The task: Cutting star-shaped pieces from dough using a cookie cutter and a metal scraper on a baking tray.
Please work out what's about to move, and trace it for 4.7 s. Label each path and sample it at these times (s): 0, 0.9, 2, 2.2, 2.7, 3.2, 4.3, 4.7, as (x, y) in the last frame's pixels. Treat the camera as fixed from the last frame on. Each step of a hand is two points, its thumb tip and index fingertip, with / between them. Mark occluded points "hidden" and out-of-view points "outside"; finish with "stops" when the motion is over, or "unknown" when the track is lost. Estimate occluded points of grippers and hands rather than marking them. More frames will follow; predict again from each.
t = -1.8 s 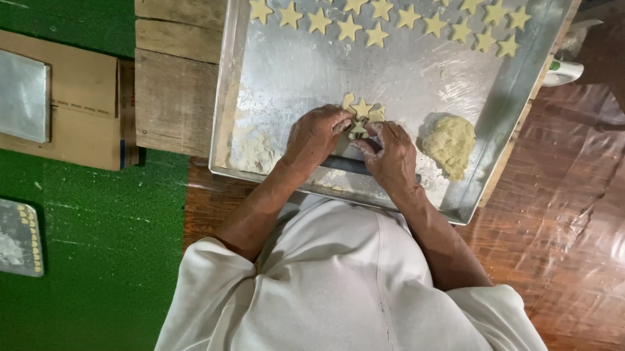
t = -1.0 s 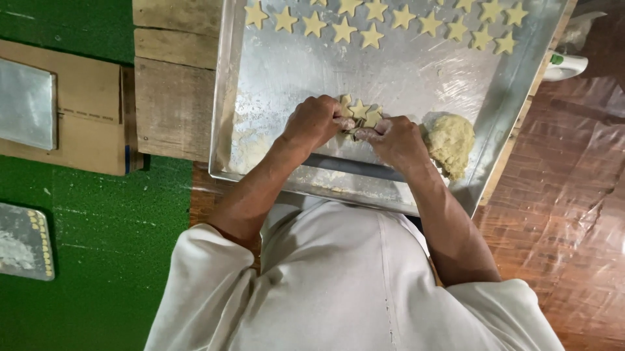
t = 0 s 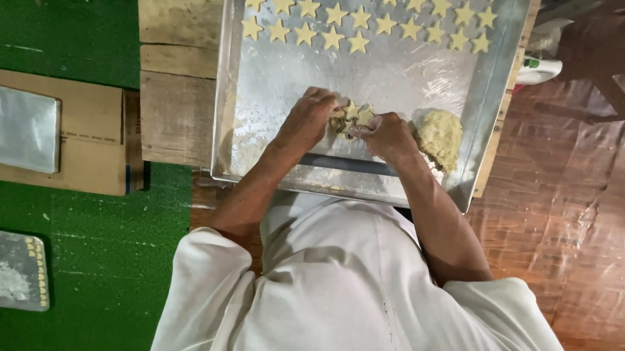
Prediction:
left hand: (335, 108)/(338, 110) (333, 150)/(336, 140) (345, 126)/(332, 131) (344, 129)/(332, 129) (344, 128)/(331, 129) (343, 129)/(332, 134) (355, 139)/(351, 120) (353, 136)/(346, 122)
right hand: (354, 133)/(366, 138) (354, 132)/(365, 140) (360, 151)/(348, 148) (354, 146)/(356, 154) (377, 150)/(394, 148) (353, 144)/(378, 138) (367, 136)/(385, 114) (368, 136)/(380, 112)

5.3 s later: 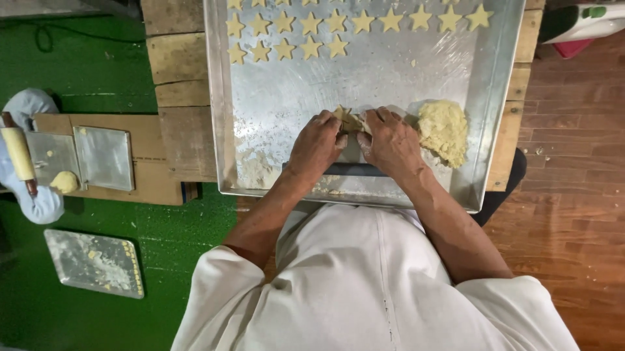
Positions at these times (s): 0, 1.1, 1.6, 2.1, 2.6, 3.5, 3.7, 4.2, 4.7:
star-shaped metal cookie cutter: hidden (311, 131) (310, 134) (311, 135) hidden hidden hidden (315, 118) (314, 115)
star-shaped dough piece: (342, 114) (342, 114) (342, 114) (342, 114) (342, 114) (342, 114) (342, 116) (362, 75) (360, 47)
small piece of scrap dough: (360, 122) (351, 130) (344, 135) (367, 141) hidden hidden hidden (368, 148) (368, 148)
left hand: (346, 136)/(337, 127) (313, 134)/(310, 121) (312, 136)/(310, 122) (315, 138)/(312, 124) (332, 119)/(336, 109) (334, 112)/(335, 115) (331, 118)/(333, 118) (324, 110)/(327, 100) (323, 110)/(327, 100)
right hand: (358, 134)/(368, 118) (368, 136)/(365, 120) (343, 134)/(339, 120) (393, 141)/(384, 127) (362, 122)/(357, 110) (349, 118)/(345, 116) (347, 124)/(343, 112) (367, 80)/(372, 58) (367, 53)/(375, 23)

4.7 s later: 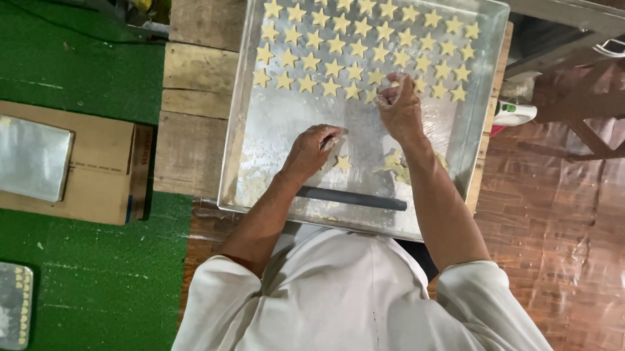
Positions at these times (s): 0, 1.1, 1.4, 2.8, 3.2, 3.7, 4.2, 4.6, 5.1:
star-shaped metal cookie cutter: (326, 143) hidden hidden (322, 157) stops
star-shaped dough piece: (343, 163) (343, 163) (343, 163) (379, 128) (392, 100) stops
left hand: (336, 139)/(341, 132) (336, 159)/(343, 155) (337, 158)/(340, 156) (330, 145)/(335, 142) stops
right hand: (377, 100)/(387, 79) (359, 161)/(359, 150) (355, 161)/(354, 154) (387, 131)/(385, 121) (395, 105)/(395, 97) (391, 109)/(398, 94) (395, 110)/(399, 96) stops

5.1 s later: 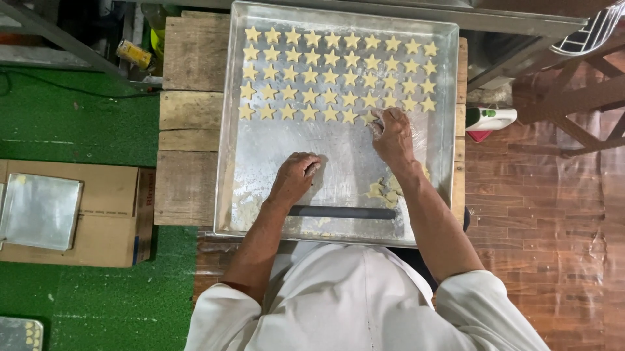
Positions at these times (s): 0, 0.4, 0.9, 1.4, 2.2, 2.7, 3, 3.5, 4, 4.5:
star-shaped metal cookie cutter: (311, 175) (311, 175) (313, 190) stops
small piece of scrap dough: (377, 188) (377, 188) (377, 188) (387, 192) (377, 183) (363, 173) (342, 163) (409, 183) stops
large lump of dough: (398, 181) (398, 181) (398, 181) (398, 181) (398, 181) (398, 181) (408, 178) (414, 173) (409, 171) (415, 178)
left hand: (318, 165)/(320, 162) (315, 162)/(320, 160) (359, 198)/(368, 180) (382, 195)/(385, 191) (375, 190)/(380, 178) (362, 171)/(366, 167) (337, 157)/(342, 151) (412, 182)/(422, 177) stops
right hand: (373, 126)/(376, 117) (372, 124)/(375, 117) (399, 166)/(402, 162) (394, 197)/(395, 185) (376, 182)/(379, 176) (388, 184)/(391, 175) (403, 194)/(417, 179) (422, 188)/(417, 178) (419, 187)/(426, 177) (445, 217)/(450, 206)

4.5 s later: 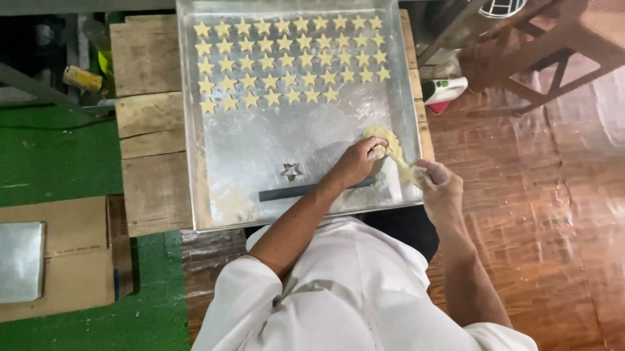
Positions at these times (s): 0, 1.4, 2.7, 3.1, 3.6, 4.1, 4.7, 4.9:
small piece of scrap dough: (379, 150) (385, 158) (305, 136) (310, 125) (314, 125) (317, 132) (312, 127) (313, 134)
left hand: (382, 150)/(387, 143) (381, 148)/(391, 139) (297, 128)/(299, 112) (309, 126)/(307, 114) (318, 138)/(314, 116) (318, 132)/(315, 126) (315, 134)/(311, 118) (316, 134)/(314, 126)
right hand: (419, 174)/(421, 163) (393, 155)/(400, 134) (314, 140)/(314, 124) (306, 144)/(316, 111) (322, 133)/(325, 109) (321, 131)/(323, 129) (315, 137)/(320, 119) (318, 139)/(319, 125)

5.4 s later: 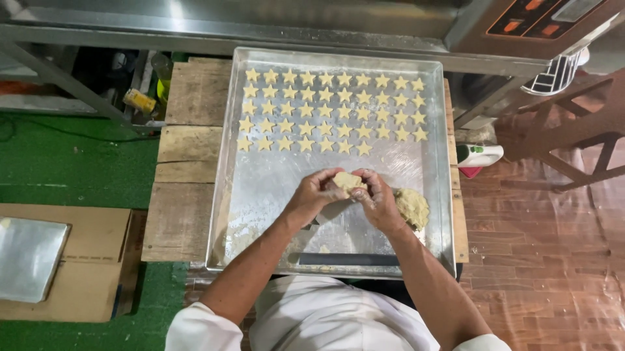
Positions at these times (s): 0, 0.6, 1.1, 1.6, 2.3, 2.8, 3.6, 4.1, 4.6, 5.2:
left hand: (348, 196)/(343, 176) (341, 183)/(343, 180) (341, 183)/(349, 183) (342, 184)/(342, 176) (348, 187)/(347, 174) (354, 194)/(344, 169) (334, 177)/(341, 176) (337, 174)/(339, 169) (341, 187)/(344, 161) (343, 176)/(339, 167)
right hand: (353, 190)/(354, 174) (345, 196)/(340, 174) (359, 182)/(347, 179) (346, 194)/(350, 185) (362, 176)/(358, 174) (354, 189)/(366, 165) (350, 188)/(349, 188) (352, 181)/(356, 172) (347, 187)/(355, 167) (348, 178)/(348, 167)

